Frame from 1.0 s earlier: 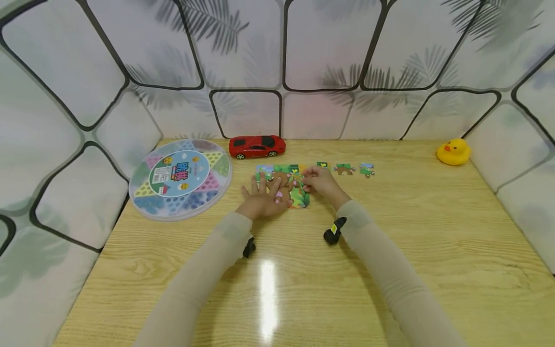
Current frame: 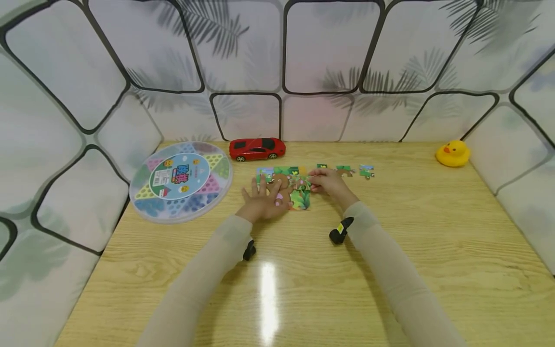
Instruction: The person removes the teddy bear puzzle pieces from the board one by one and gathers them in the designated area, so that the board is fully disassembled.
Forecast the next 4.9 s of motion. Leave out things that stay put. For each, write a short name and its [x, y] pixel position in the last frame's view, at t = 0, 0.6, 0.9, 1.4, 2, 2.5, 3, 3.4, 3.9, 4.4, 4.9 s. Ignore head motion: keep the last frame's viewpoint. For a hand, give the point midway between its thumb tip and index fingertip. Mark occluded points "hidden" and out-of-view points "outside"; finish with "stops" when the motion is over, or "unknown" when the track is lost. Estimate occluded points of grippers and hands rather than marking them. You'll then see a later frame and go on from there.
green puzzle piece with small bear paw: [303, 183] [325, 186] stops
right hand: [308, 177] [330, 178] [332, 181] [330, 181] [331, 180] [331, 179] [317, 177] [299, 176] [285, 181] [284, 184] [284, 186]

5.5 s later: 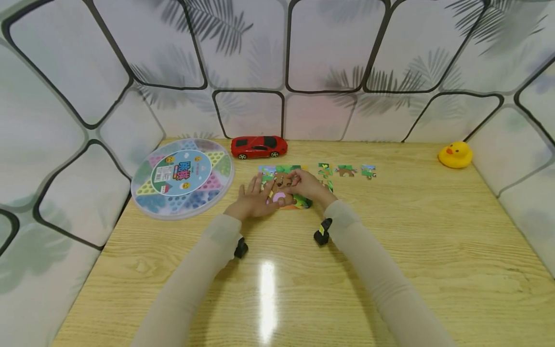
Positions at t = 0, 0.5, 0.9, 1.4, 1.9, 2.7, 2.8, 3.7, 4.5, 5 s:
brown bear face puzzle piece: [284, 182] [283, 182] [283, 182] [284, 183] [285, 186] [317, 180] [325, 178] [347, 185] stops
right hand: [286, 184] [286, 182] [288, 180] [288, 179] [289, 178] [320, 168] [326, 167] [350, 179] [352, 181] [355, 179]

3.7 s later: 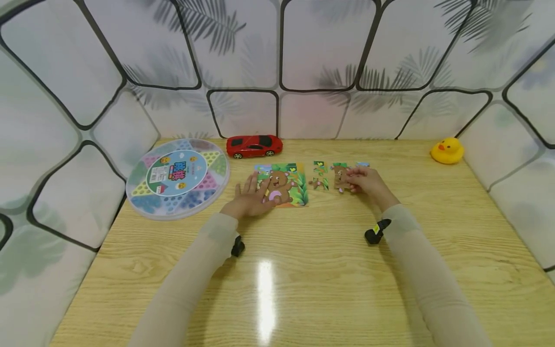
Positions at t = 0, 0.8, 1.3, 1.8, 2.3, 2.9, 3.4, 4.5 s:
right hand: [345, 177] [347, 178] [349, 176] [336, 172] [297, 173] [272, 182] stops

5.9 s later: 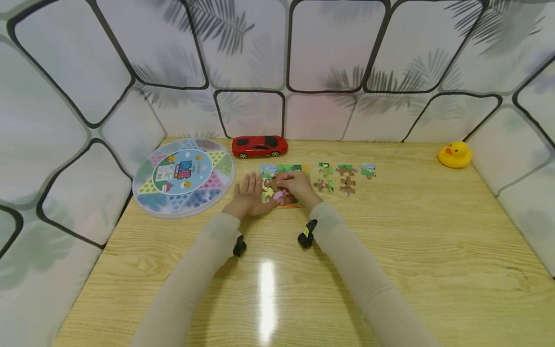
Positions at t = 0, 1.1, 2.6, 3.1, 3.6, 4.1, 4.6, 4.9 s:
green and brown bear arm puzzle piece: [271, 183] [304, 175] [371, 187] stops
right hand: [278, 182] [313, 172] [377, 185] [379, 185] [380, 184] [363, 178] [330, 180] [314, 184]

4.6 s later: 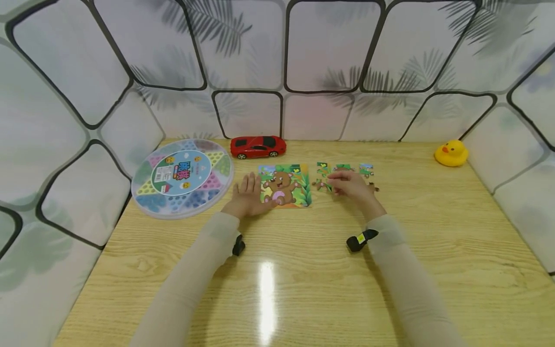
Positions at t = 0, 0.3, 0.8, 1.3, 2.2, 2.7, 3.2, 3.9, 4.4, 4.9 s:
green leafy corner puzzle piece: [301, 197] [301, 197] [301, 197] [300, 197] [300, 196] [300, 196] [301, 195] [311, 195] [328, 201] [327, 202]
right hand: [328, 179] [312, 183] [300, 191] [300, 193] [302, 191] [302, 190] [303, 190] [315, 189] [332, 196] [332, 197]

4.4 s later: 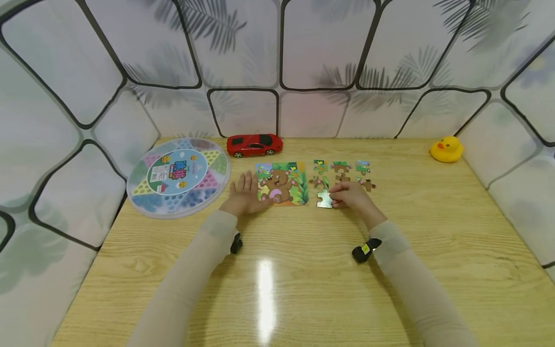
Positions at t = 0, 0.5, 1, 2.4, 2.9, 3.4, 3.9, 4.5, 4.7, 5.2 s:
right hand: [329, 194] [329, 195] [331, 194] [276, 190] [284, 191] stops

